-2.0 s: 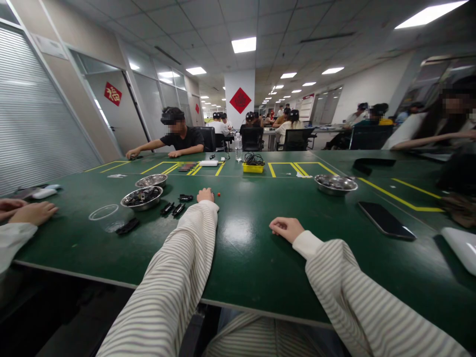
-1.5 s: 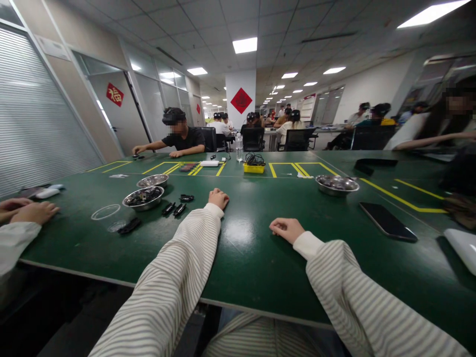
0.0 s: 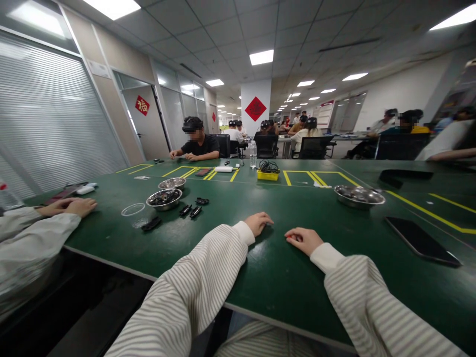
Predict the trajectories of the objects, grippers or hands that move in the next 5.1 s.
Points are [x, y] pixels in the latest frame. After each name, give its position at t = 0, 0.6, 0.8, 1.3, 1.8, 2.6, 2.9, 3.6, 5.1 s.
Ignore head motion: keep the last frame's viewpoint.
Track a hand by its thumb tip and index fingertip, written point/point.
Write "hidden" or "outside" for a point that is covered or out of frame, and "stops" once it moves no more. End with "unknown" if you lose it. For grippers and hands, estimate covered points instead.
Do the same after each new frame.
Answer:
small orange cap: [287, 238] [287, 236] [285, 234] [285, 233] [284, 233] [231, 198] [232, 199] [254, 218] [287, 238]
small black and silver connector: [251, 215] [273, 230] [277, 232] [278, 232] [279, 232] hidden hidden [227, 200] [282, 238]
left hand: [264, 224]/[273, 224] [277, 236]/[280, 232] [279, 236]/[283, 232] [283, 236]/[284, 232] [283, 236]/[286, 231] [230, 201]/[230, 198] [227, 200]/[227, 194] [255, 219]/[256, 219] [282, 243]/[283, 238]

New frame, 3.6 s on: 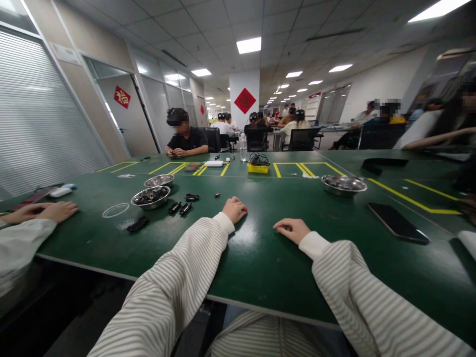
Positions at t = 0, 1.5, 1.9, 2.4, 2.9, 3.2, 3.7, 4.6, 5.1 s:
small orange cap: [245, 212] [277, 230] [277, 231] [274, 226] [274, 224] [274, 226] [252, 213] [223, 197] [245, 214]
small black and silver connector: [217, 195] [273, 230] [272, 230] [269, 225] [269, 224] [270, 227] hidden hidden hidden
left hand: [246, 213]/[247, 213] [272, 235]/[273, 230] [273, 234]/[271, 230] [273, 231]/[271, 227] [273, 229]/[271, 225] [274, 231]/[272, 227] [267, 224]/[270, 221] [218, 197]/[216, 192] [226, 198]/[230, 197]

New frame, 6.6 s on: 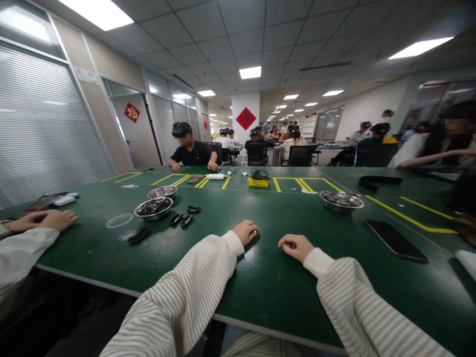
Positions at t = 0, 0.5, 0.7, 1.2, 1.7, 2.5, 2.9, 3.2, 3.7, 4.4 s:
small orange cap: [281, 248] [278, 244] [278, 244] [279, 242] [278, 239] [279, 241] [278, 240] [278, 242] [248, 223] [222, 207]
small black and silver connector: [238, 222] [267, 240] [267, 241] [272, 240] [272, 239] [272, 240] [272, 241] [272, 243] hidden hidden
left hand: [256, 234]/[259, 233] [270, 245]/[270, 240] [272, 245]/[272, 240] [274, 244]/[276, 239] [274, 243]/[276, 238] [275, 245]/[277, 238] [276, 246]/[279, 241] [276, 247]/[279, 242] [221, 211]/[222, 209] [218, 208]/[217, 202]
right hand: [285, 247]/[280, 249] [280, 247]/[276, 245] [279, 246]/[275, 240] [279, 245]/[276, 241] [279, 244]/[277, 240] [279, 244]/[278, 240] [279, 246]/[279, 242] [279, 246]/[279, 243] [280, 246]/[274, 243] [279, 247]/[276, 247]

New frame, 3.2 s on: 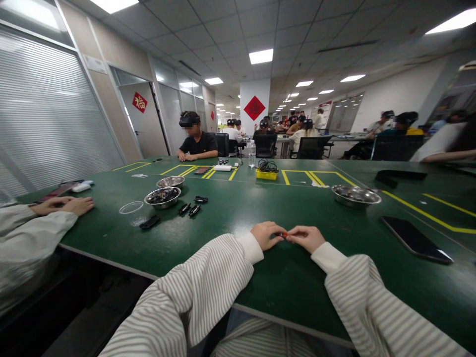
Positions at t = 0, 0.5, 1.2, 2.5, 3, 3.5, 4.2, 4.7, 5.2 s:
small orange cap: [285, 235] [255, 215] [229, 198] hidden [289, 244] [288, 242] [287, 236] stops
small black and silver connector: [280, 235] hidden hidden [225, 198] [225, 198] [242, 210] [275, 231] [281, 233] [281, 233]
left hand: [284, 239]/[286, 235] [228, 202]/[229, 200] [224, 199]/[224, 193] [234, 210]/[234, 210] [286, 244]/[293, 242] [228, 204]/[228, 198] [276, 238]/[279, 232] [281, 237]/[284, 233] [284, 236]/[286, 232]

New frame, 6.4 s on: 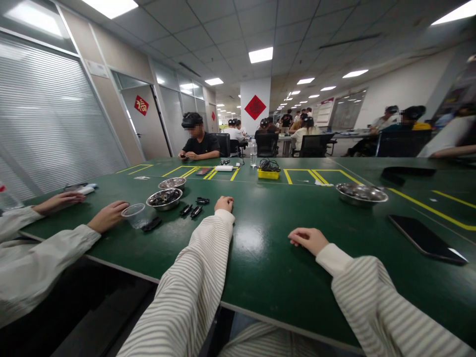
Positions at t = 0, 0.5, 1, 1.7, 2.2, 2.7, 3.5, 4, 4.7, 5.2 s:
small orange cap: [252, 208] [239, 202] [257, 216] [286, 239] [288, 237] [287, 234] [288, 232] [287, 234] hidden hidden
small black and silver connector: [252, 210] [241, 206] [232, 202] [253, 216] [272, 228] [282, 232] [284, 232] [285, 233] hidden hidden
left hand: [232, 202]/[233, 201] [232, 202]/[231, 197] [260, 219]/[261, 218] [233, 206]/[233, 201] [272, 231]/[278, 227] [283, 236]/[285, 231] [285, 236]/[287, 231] [286, 237]/[287, 231] [276, 228]/[280, 226] [231, 204]/[233, 202]

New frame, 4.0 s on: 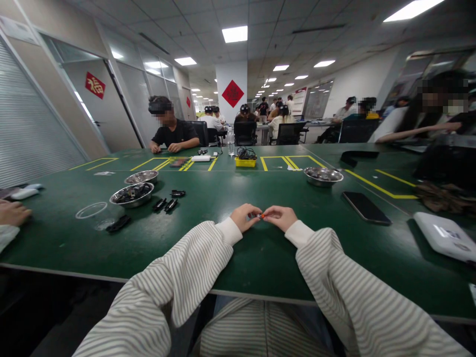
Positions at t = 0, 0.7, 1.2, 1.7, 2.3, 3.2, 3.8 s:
small black and silver connector: [257, 216] hidden hidden hidden [202, 193] [231, 205] [252, 212]
left hand: [260, 220]/[261, 215] [252, 213]/[255, 211] [209, 194]/[211, 192] [210, 193]/[210, 189] [264, 226]/[267, 221] [229, 204]/[233, 203] [253, 218]/[255, 210]

